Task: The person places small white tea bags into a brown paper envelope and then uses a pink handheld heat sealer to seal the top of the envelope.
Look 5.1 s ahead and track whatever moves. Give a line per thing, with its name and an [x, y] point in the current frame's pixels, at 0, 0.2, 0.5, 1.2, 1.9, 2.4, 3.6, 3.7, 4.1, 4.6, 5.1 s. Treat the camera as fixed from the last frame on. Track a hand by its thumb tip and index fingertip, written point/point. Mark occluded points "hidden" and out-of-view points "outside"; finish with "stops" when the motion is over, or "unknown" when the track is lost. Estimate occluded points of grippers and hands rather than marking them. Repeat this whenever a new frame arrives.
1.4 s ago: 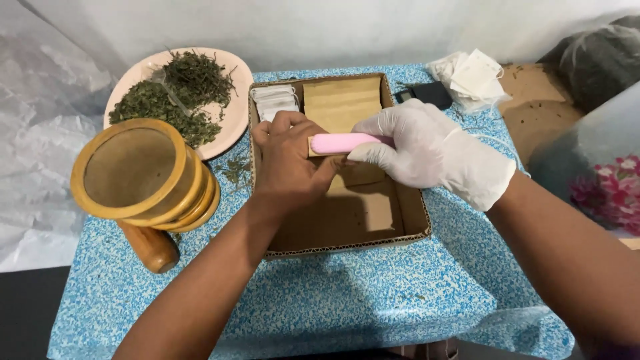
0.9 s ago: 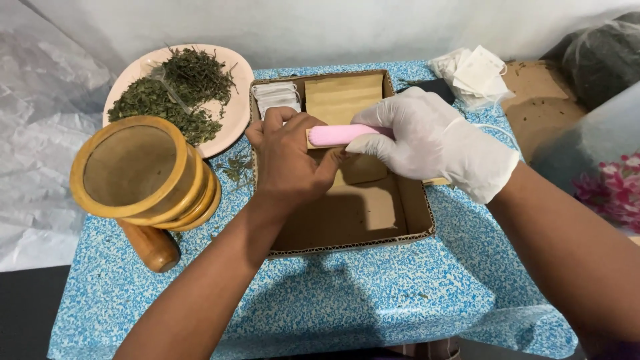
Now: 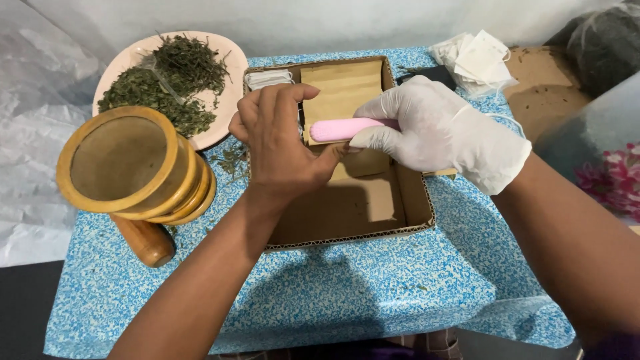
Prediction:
pink handheld heat sealer: [352, 129] [352, 129] [351, 128] [351, 121] [356, 132] [354, 132] [359, 124] [358, 123] [367, 106] [359, 118] [422, 105]
left hand: [357, 141]/[310, 94] [358, 141]/[311, 92] [345, 141]/[314, 94] [347, 138]/[317, 93] [364, 158]/[332, 95] [348, 152]/[338, 112] [359, 153]/[334, 100] [357, 153]/[332, 102] [349, 131]/[334, 78] [349, 134]/[335, 91] [402, 123]/[406, 71]
right hand: [349, 137]/[350, 130] [348, 138]/[348, 131] [350, 139]/[368, 145] [352, 129]/[373, 138] [360, 138]/[366, 141] [359, 139]/[374, 145] [367, 134]/[363, 122] [361, 145]/[354, 106] [368, 133]/[366, 77] [359, 147]/[356, 91] [421, 132]/[424, 71]

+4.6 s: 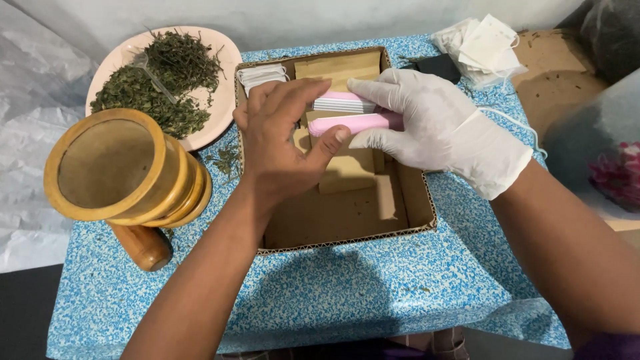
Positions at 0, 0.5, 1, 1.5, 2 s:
pink handheld heat sealer: [356, 114] [422, 99] [548, 140] [527, 172] [518, 170]
left hand: [344, 132]/[330, 85] [400, 119]/[405, 63] [513, 141]/[513, 127] [497, 167]/[515, 154] [493, 163]/[516, 143]
right hand: [357, 144]/[352, 85] [422, 127]/[424, 62] [531, 166]/[562, 118] [508, 194]/[537, 161] [508, 184]/[544, 146]

